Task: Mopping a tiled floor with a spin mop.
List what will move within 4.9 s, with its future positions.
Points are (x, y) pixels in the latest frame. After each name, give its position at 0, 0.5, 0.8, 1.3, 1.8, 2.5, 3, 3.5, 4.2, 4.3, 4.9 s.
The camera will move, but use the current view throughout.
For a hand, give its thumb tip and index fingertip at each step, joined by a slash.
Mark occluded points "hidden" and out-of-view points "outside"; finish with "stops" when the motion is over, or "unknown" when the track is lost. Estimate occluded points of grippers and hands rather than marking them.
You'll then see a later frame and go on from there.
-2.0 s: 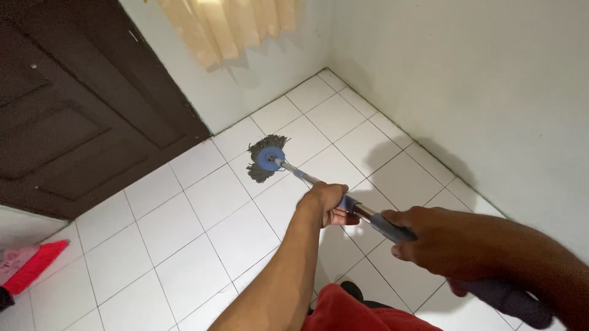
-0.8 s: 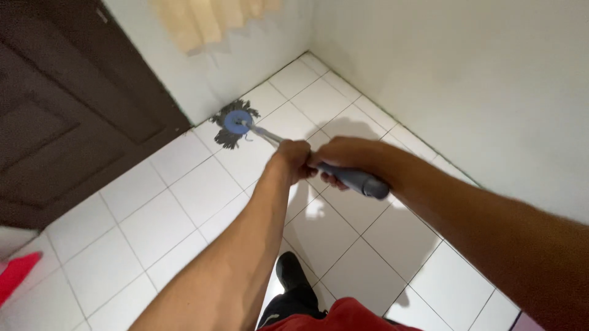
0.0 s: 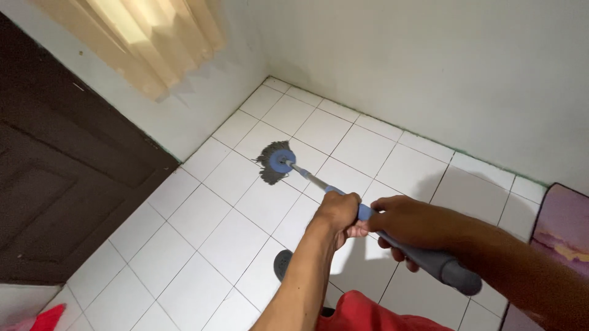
blue spin mop with grey strings: (329, 189) (318, 174) (295, 145) (282, 116) (338, 92) (406, 85) (388, 67) (372, 47) (382, 41) (390, 43) (438, 41)
left hand: (356, 201)/(363, 213) (335, 178)/(340, 189) (312, 147)/(321, 155) (303, 123)/(312, 126) (353, 94)/(360, 101) (420, 93)/(421, 101) (390, 77)/(392, 83) (379, 50)/(386, 54) (389, 48)/(390, 53) (393, 48)/(397, 55) (439, 49)/(439, 54)
right hand: (353, 226)/(371, 234) (341, 211)/(342, 205) (312, 166)/(314, 174) (301, 125)/(305, 130) (367, 101)/(368, 106) (489, 77)/(461, 75) (445, 61)/(436, 70) (410, 48)/(409, 52) (422, 38)/(423, 45) (433, 36)/(434, 43) (521, 4)/(489, 17)

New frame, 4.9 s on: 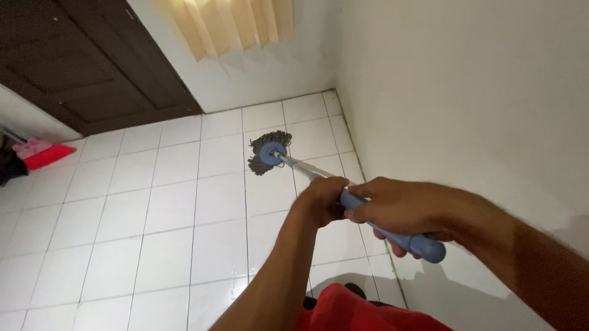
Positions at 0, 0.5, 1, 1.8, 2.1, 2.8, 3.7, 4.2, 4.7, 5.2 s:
blue spin mop with grey strings: (313, 176) (314, 165) (295, 153) (292, 155) (306, 146) (306, 134) (301, 136) (311, 152) (320, 158) (305, 153)
left hand: (346, 183)/(349, 188) (334, 166)/(341, 181) (309, 159)/(320, 167) (314, 155)/(317, 166) (327, 145)/(330, 154) (339, 159)/(333, 152) (323, 141)/(328, 145) (326, 156)/(331, 164) (340, 163)/(345, 173) (320, 156)/(327, 164)
right hand: (355, 211)/(355, 195) (341, 198)/(345, 186) (314, 163)/(319, 172) (318, 175)/(330, 182) (336, 165)/(346, 173) (369, 138)/(374, 145) (340, 161)/(348, 169) (348, 171)/(355, 181) (367, 180)/(371, 190) (332, 164)/(337, 176)

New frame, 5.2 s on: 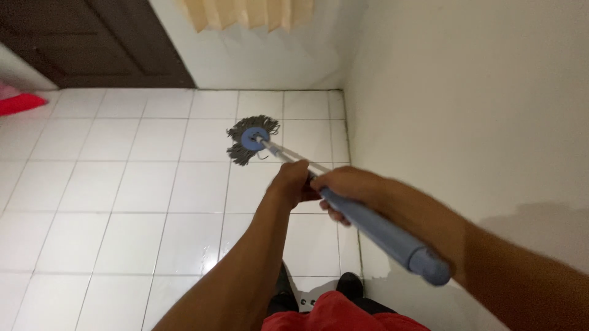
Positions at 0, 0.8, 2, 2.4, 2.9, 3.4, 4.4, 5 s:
blue spin mop with grey strings: (288, 160) (275, 150) (341, 144) (340, 142) (331, 185) (333, 182) (347, 156) (344, 152)
left hand: (305, 163)/(312, 173) (290, 151)/(305, 161) (356, 142)/(359, 158) (350, 153)/(347, 163) (342, 207)/(341, 213) (342, 205)/(340, 214) (355, 184)/(355, 193) (350, 175)/(350, 184)
right hand: (315, 182)/(318, 195) (298, 165)/(305, 173) (355, 157)/(350, 169) (366, 150)/(359, 159) (337, 188)/(333, 201) (338, 188)/(336, 204) (348, 151)/(346, 176) (343, 157)/(339, 175)

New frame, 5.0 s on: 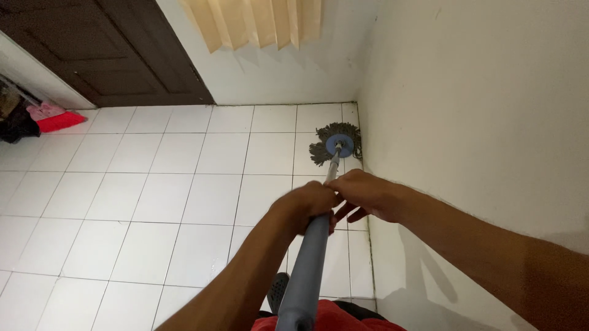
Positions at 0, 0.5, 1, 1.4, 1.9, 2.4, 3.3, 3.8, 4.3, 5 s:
blue spin mop with grey strings: (330, 177) (336, 154) (316, 199) (302, 219) (329, 179) (328, 166) (290, 232) (321, 173) (328, 136) (305, 215)
left hand: (336, 201)/(336, 210) (341, 174)/(340, 179) (320, 227)/(315, 228) (301, 256)/(295, 250) (337, 198)/(335, 207) (333, 179)/(331, 194) (294, 259)/(290, 263) (328, 189)/(328, 196) (331, 145)/(327, 153) (306, 235)/(301, 246)
right hand: (326, 183)/(325, 201) (341, 157)/(335, 179) (330, 182)/(330, 193) (322, 202)/(325, 206) (332, 193)/(325, 208) (334, 172)/(323, 193) (288, 245)/(285, 261) (322, 181)/(315, 198) (334, 158)/(321, 168) (322, 219)/(323, 221)

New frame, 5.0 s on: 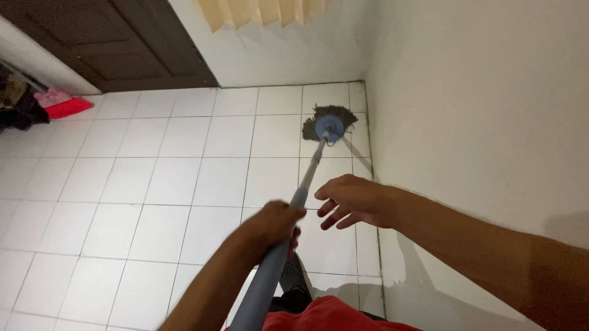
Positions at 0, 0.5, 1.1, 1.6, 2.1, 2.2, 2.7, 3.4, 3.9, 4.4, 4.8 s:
blue spin mop with grey strings: (302, 191) (304, 203) (338, 136) (335, 137) (311, 199) (309, 204) (329, 177) (339, 151) (320, 196) (287, 224) (270, 203)
left hand: (304, 211)/(300, 222) (305, 238)/(301, 243) (354, 152)/(348, 167) (339, 156)/(338, 167) (313, 229)/(306, 226) (307, 238)/(303, 233) (334, 203)/(335, 212) (345, 166)/(344, 175) (324, 219)/(326, 218) (297, 253)/(295, 243) (278, 210)/(283, 212)
right hand: (318, 194)/(321, 197) (303, 202)/(305, 211) (352, 143)/(337, 164) (349, 154)/(336, 169) (339, 182)/(336, 189) (338, 185)/(337, 195) (334, 186)/(329, 207) (350, 168)/(339, 181) (318, 208)/(322, 217) (280, 241)/(285, 254) (267, 211)/(266, 233)

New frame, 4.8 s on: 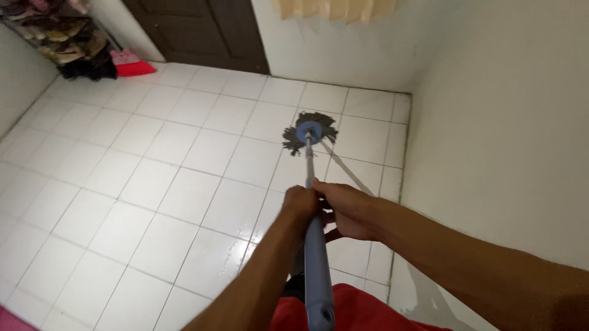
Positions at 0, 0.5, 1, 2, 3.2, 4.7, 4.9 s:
blue spin mop with grey strings: (311, 178) (319, 144) (349, 131) (341, 126) (296, 120) (284, 111) (281, 106)
left hand: (314, 189)/(318, 194) (320, 155)/(322, 158) (373, 140)/(371, 151) (381, 132)/(376, 145) (319, 123)/(329, 134) (326, 106)/(337, 117) (329, 100)/(337, 114)
right hand: (312, 180)/(304, 201) (319, 193)/(322, 190) (390, 174)/(390, 171) (403, 163)/(403, 163) (328, 143)/(333, 153) (335, 132)/(341, 138) (331, 119)/(336, 124)

